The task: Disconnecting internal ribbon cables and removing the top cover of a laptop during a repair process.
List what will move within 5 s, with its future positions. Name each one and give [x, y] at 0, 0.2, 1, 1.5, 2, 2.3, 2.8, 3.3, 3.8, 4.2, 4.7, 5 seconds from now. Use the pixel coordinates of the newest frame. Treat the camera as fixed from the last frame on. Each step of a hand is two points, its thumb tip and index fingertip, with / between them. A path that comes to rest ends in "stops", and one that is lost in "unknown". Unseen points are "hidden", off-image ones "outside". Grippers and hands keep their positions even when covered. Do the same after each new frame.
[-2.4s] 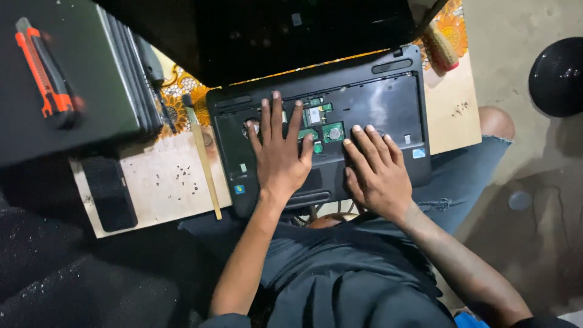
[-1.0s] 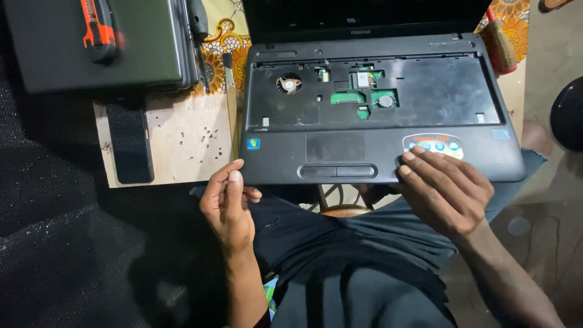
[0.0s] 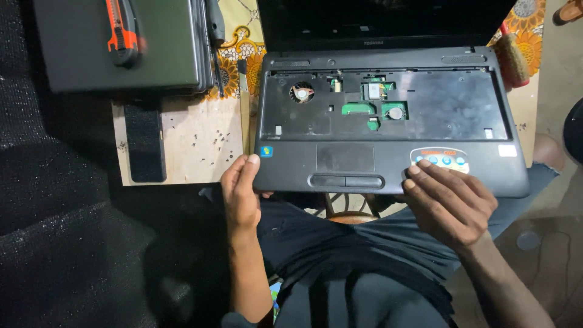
open black Toshiba laptop: [378, 84] [378, 87] [382, 97] [379, 93] [376, 96] [374, 98] [376, 89] stops
left hand: [253, 159]/[263, 171] [261, 167]/[268, 178] [279, 178]/[271, 168] [276, 125]/[271, 108] [274, 120]/[275, 107] [277, 121]/[277, 106] [357, 102]/[349, 73] [357, 98]/[350, 72] [278, 79]/[265, 71] [276, 77]/[266, 68] stops
right hand: [405, 185]/[406, 183] [400, 192]/[401, 192] [392, 201]/[392, 200] [488, 114]/[507, 92] [481, 90]/[485, 79] [477, 90]/[483, 82] [419, 90]/[428, 65] [413, 92]/[426, 65] [414, 93]/[418, 66] [414, 93]/[418, 65] [398, 98]/[402, 68] [312, 105]/[308, 75]

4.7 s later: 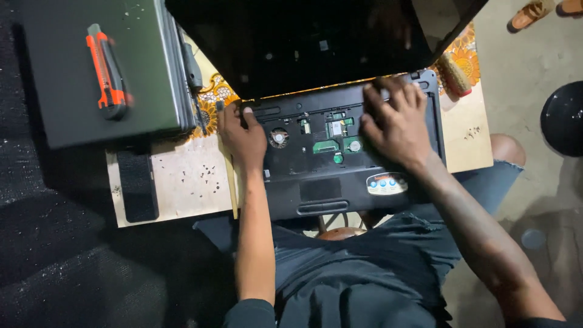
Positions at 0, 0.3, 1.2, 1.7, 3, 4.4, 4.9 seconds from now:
open black Toshiba laptop: [335, 115] [335, 115] [335, 115] [335, 115] [340, 115] [355, 135] [323, 118]
left hand: [247, 109]/[239, 104] [247, 112]/[241, 104] [278, 118]/[243, 105] [280, 118]/[242, 104] [268, 118]/[247, 106] [283, 140]/[257, 130] [284, 141]/[255, 136]
right hand: [361, 116]/[359, 90] [286, 132]/[277, 106] [285, 131]/[279, 107] [348, 112]/[349, 92] [432, 82]/[437, 73] [457, 94]/[454, 82] unknown

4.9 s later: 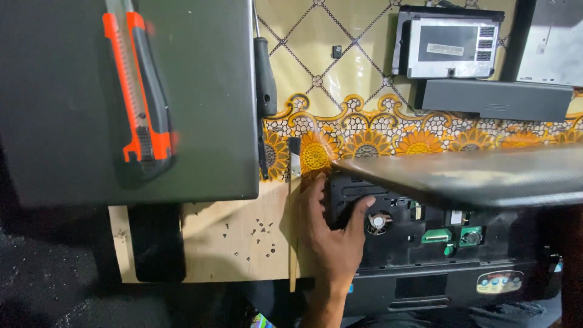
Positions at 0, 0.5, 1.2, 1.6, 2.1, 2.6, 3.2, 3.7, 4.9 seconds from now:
open black Toshiba laptop: [455, 210] [460, 215] [493, 238] [514, 255] [523, 267] [509, 251] [491, 231] [497, 216] outside
left hand: [370, 200]/[325, 178] [375, 205]/[332, 177] [340, 187]/[338, 168] [347, 197]/[336, 172] [376, 203]/[345, 182] [369, 197]/[339, 173] [345, 165]/[319, 147] [353, 148]/[321, 133] [397, 246]/[383, 217]

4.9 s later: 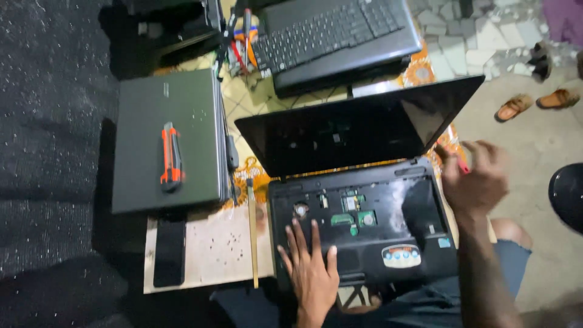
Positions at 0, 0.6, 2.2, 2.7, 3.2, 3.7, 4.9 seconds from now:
black laptop keyboard: [326, 33] [326, 33] [471, 294] [370, 282] [271, 262] [367, 225] [364, 226]
left hand: [332, 248]/[311, 222] [329, 256]/[309, 226] [347, 243]/[377, 242] [322, 275]/[331, 259] [231, 282]/[237, 249] [260, 242]/[257, 220] [255, 251]/[240, 237]
right hand: [459, 155]/[464, 139] [383, 81]/[382, 23] outside [447, 264]/[480, 218] outside/[342, 294] [460, 208]/[470, 184] [469, 201]/[482, 194]

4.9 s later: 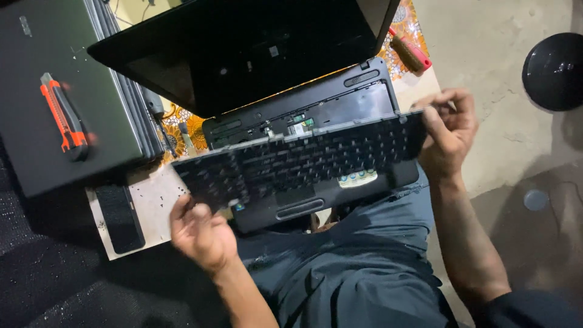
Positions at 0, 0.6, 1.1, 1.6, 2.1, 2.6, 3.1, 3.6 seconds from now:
black laptop keyboard: [301, 161] [257, 176] [371, 229] [333, 155] [305, 134] [299, 135] stops
left hand: [202, 208]/[183, 197] [282, 259]/[275, 238] [301, 268]/[311, 243] [226, 190]/[213, 166] [209, 154]/[198, 141] stops
right hand: [425, 109]/[439, 99] [413, 194]/[410, 166] [440, 224]/[444, 155] [430, 130]/[447, 78] [382, 116]/[390, 73] [373, 116]/[375, 79] [372, 116]/[377, 81] [374, 117]/[380, 82]

